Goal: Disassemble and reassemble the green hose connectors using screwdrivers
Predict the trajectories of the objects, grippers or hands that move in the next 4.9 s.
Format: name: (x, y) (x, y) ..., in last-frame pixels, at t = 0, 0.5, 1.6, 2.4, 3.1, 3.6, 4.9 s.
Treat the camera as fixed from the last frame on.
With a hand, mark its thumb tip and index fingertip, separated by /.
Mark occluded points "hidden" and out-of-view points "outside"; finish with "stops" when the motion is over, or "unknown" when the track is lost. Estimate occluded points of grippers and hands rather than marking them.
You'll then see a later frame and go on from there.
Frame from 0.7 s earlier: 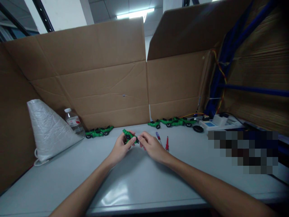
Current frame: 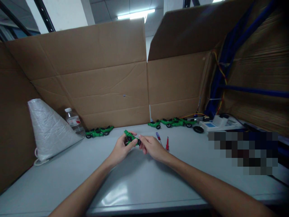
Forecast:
right hand: (139, 135)/(141, 149) (141, 136)/(142, 145) (138, 142)/(136, 139) (136, 143)/(137, 138) (138, 145)/(135, 139) stops

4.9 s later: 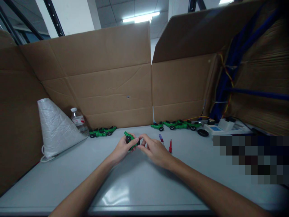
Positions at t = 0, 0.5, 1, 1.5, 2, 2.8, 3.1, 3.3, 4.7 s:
left hand: (139, 139)/(136, 140) (139, 139)/(137, 141) (139, 139)/(137, 142) (139, 139)/(136, 141) (141, 142)/(138, 141) (138, 138)/(139, 143) (138, 138)/(139, 146) stops
right hand: (140, 146)/(138, 141) (140, 147)/(139, 144) (139, 146)/(140, 145) (139, 144)/(142, 148) (142, 139)/(144, 149) (140, 148)/(139, 143) (139, 150)/(139, 144) (139, 150)/(140, 145) (137, 148)/(138, 152)

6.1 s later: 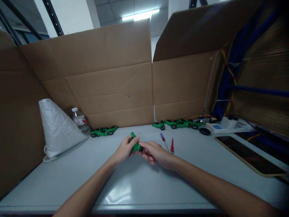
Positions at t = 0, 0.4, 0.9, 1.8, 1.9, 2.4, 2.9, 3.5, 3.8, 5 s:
green toy car body: (135, 143) (135, 143) (135, 143) (137, 143) (135, 144) (136, 143) (126, 133) (130, 132) (132, 133) (136, 139)
left hand: (139, 137)/(138, 144) (139, 136)/(137, 143) (139, 136)/(137, 144) (140, 138)/(137, 144) (140, 137)/(138, 145) (139, 137)/(137, 143) (133, 132)/(130, 134) (134, 133)/(130, 132) (135, 134)/(131, 133) (138, 143)/(140, 138)
right hand: (139, 144)/(140, 154) (138, 146)/(141, 156) (137, 150)/(141, 153) (138, 150)/(141, 152) (139, 147)/(140, 155) (142, 141)/(143, 151) (157, 141)/(154, 143) (162, 142)/(158, 142) (162, 142)/(157, 142) (147, 135)/(148, 137)

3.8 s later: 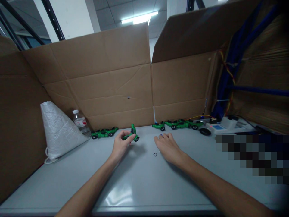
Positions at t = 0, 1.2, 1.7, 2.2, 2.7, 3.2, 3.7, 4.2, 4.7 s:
green toy car body: (132, 134) (136, 141) (135, 142) (132, 141) (134, 143) (133, 144) (130, 141) stops
left hand: (135, 135)/(131, 135) (138, 145)/(140, 140) (140, 145)/(141, 137) (140, 140)/(138, 138) (140, 140)/(139, 137) (134, 134)/(138, 136) (131, 133)/(131, 133) (135, 137)/(133, 136) (136, 138)/(135, 136)
right hand: (162, 143)/(158, 143) (147, 137)/(148, 138) (143, 140)/(145, 140) (141, 142)/(141, 141) (142, 144)/(142, 144) (145, 143)/(144, 145) (150, 153)/(151, 151) (155, 152)/(152, 153) (146, 150)/(145, 149)

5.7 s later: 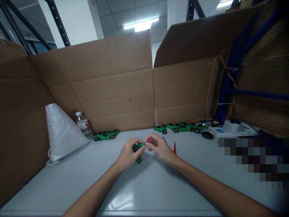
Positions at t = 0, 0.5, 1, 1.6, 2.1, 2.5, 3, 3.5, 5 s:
green toy car body: (138, 150) (136, 148) (136, 152) (135, 158) (135, 147) (134, 144) (133, 142) (131, 141) (133, 137)
left hand: (146, 147)/(145, 146) (143, 144)/(143, 146) (144, 144)/(144, 148) (143, 144)/(143, 152) (135, 135)/(139, 141) (138, 138)/(135, 141) (135, 140)/(132, 138) (136, 138)/(132, 138) (137, 137)/(134, 138)
right hand: (145, 143)/(147, 144) (144, 145)/(143, 144) (145, 147)/(144, 147) (143, 149)/(145, 151) (151, 138)/(149, 141) (156, 145)/(158, 144) (161, 153)/(156, 148) (155, 153)/(152, 155) (144, 147)/(143, 146)

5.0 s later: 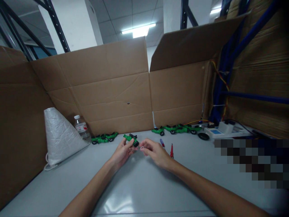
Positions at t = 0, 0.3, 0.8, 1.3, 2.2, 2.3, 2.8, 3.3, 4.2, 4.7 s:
green toy car body: (131, 140) (132, 141) (135, 145) (135, 143) (133, 143) (134, 143) (136, 145) stops
left hand: (135, 140)/(132, 140) (136, 141)/(133, 140) (137, 144)/(134, 140) (141, 147)/(139, 143) (136, 140)/(134, 137) (137, 140)/(134, 137) (138, 142)/(135, 136) (139, 143)/(136, 136) (140, 144)/(138, 138) (140, 143)/(140, 139)
right hand: (142, 150)/(140, 148) (143, 149)/(144, 148) (144, 145)/(143, 146) (143, 146)/(143, 148) (145, 144)/(143, 146) (145, 144)/(143, 146) (145, 144)/(144, 145) (146, 144)/(145, 145) (145, 146)/(144, 147) (145, 146)/(142, 147)

